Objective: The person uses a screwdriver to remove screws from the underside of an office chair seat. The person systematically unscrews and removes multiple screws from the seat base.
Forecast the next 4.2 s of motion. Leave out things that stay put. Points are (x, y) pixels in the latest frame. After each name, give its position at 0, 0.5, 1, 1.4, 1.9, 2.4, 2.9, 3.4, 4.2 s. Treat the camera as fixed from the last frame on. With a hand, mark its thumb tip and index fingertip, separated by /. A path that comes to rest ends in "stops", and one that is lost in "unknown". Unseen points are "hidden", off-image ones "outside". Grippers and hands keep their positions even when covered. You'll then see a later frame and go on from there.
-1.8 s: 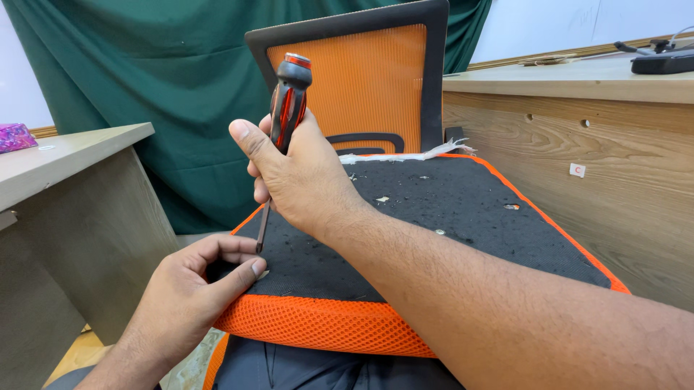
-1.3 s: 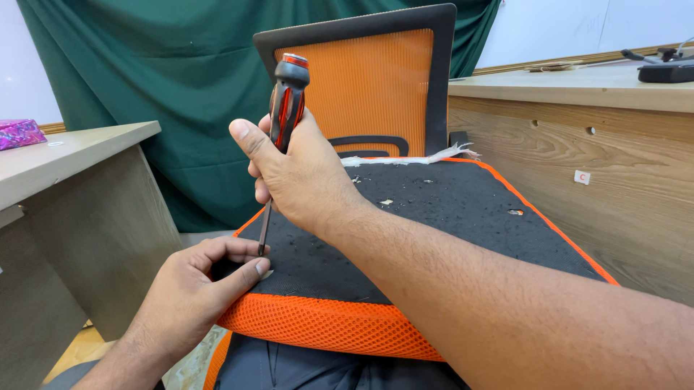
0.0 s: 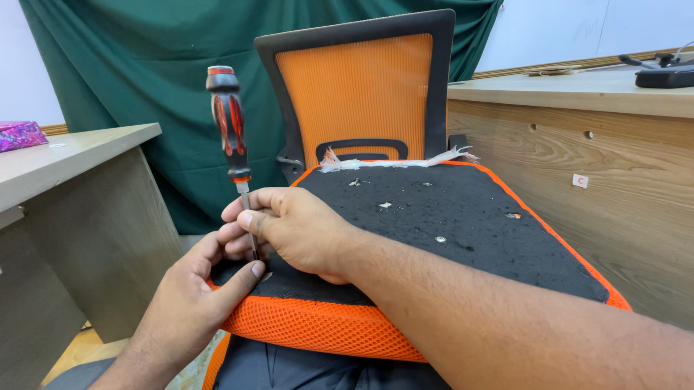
red and black screwdriver: (237, 163) (240, 165) (226, 167) (261, 166) (250, 165) (278, 165) (244, 163) (229, 161) (248, 163)
small black screw: (256, 256) (257, 261) (259, 268) (260, 272) (255, 262) (250, 252) (249, 254) (248, 257) (257, 262)
left hand: (261, 264)/(252, 228) (259, 268)/(248, 262) (254, 271)/(248, 263) (246, 275)/(241, 262) (271, 264)/(258, 262) (255, 264)/(250, 265) (267, 257)/(255, 268) (262, 264)/(266, 258) (254, 270)/(252, 252)
right hand: (246, 215)/(231, 220) (234, 226)/(232, 221) (234, 229)/(237, 225) (252, 218)/(235, 213) (243, 229)/(244, 226) (250, 213)/(240, 204) (232, 224)/(234, 226) (237, 204)/(231, 212) (245, 215)/(229, 211)

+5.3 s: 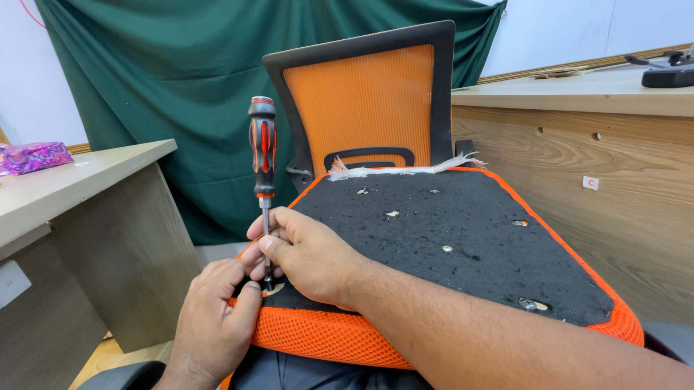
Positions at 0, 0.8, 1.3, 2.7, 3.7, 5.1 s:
red and black screwdriver: (265, 183) (248, 184) (248, 184) (247, 186) (251, 186) (263, 187)
right hand: (263, 239)/(251, 238) (253, 243)/(256, 243) (254, 241)/(256, 238) (249, 245)/(256, 240) (249, 239)/(246, 235) (257, 241)/(250, 234)

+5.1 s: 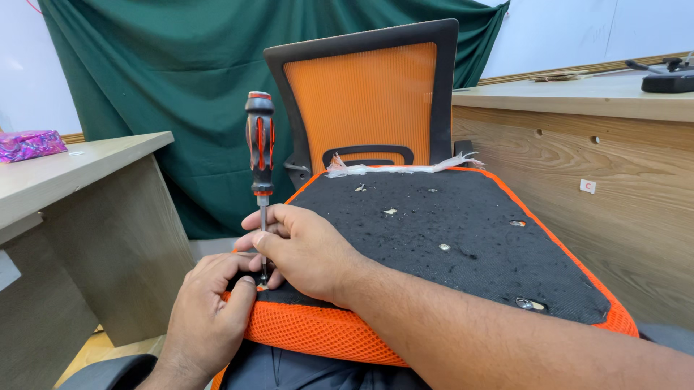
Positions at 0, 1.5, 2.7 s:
red and black screwdriver: (261, 181) (281, 180) (274, 181)

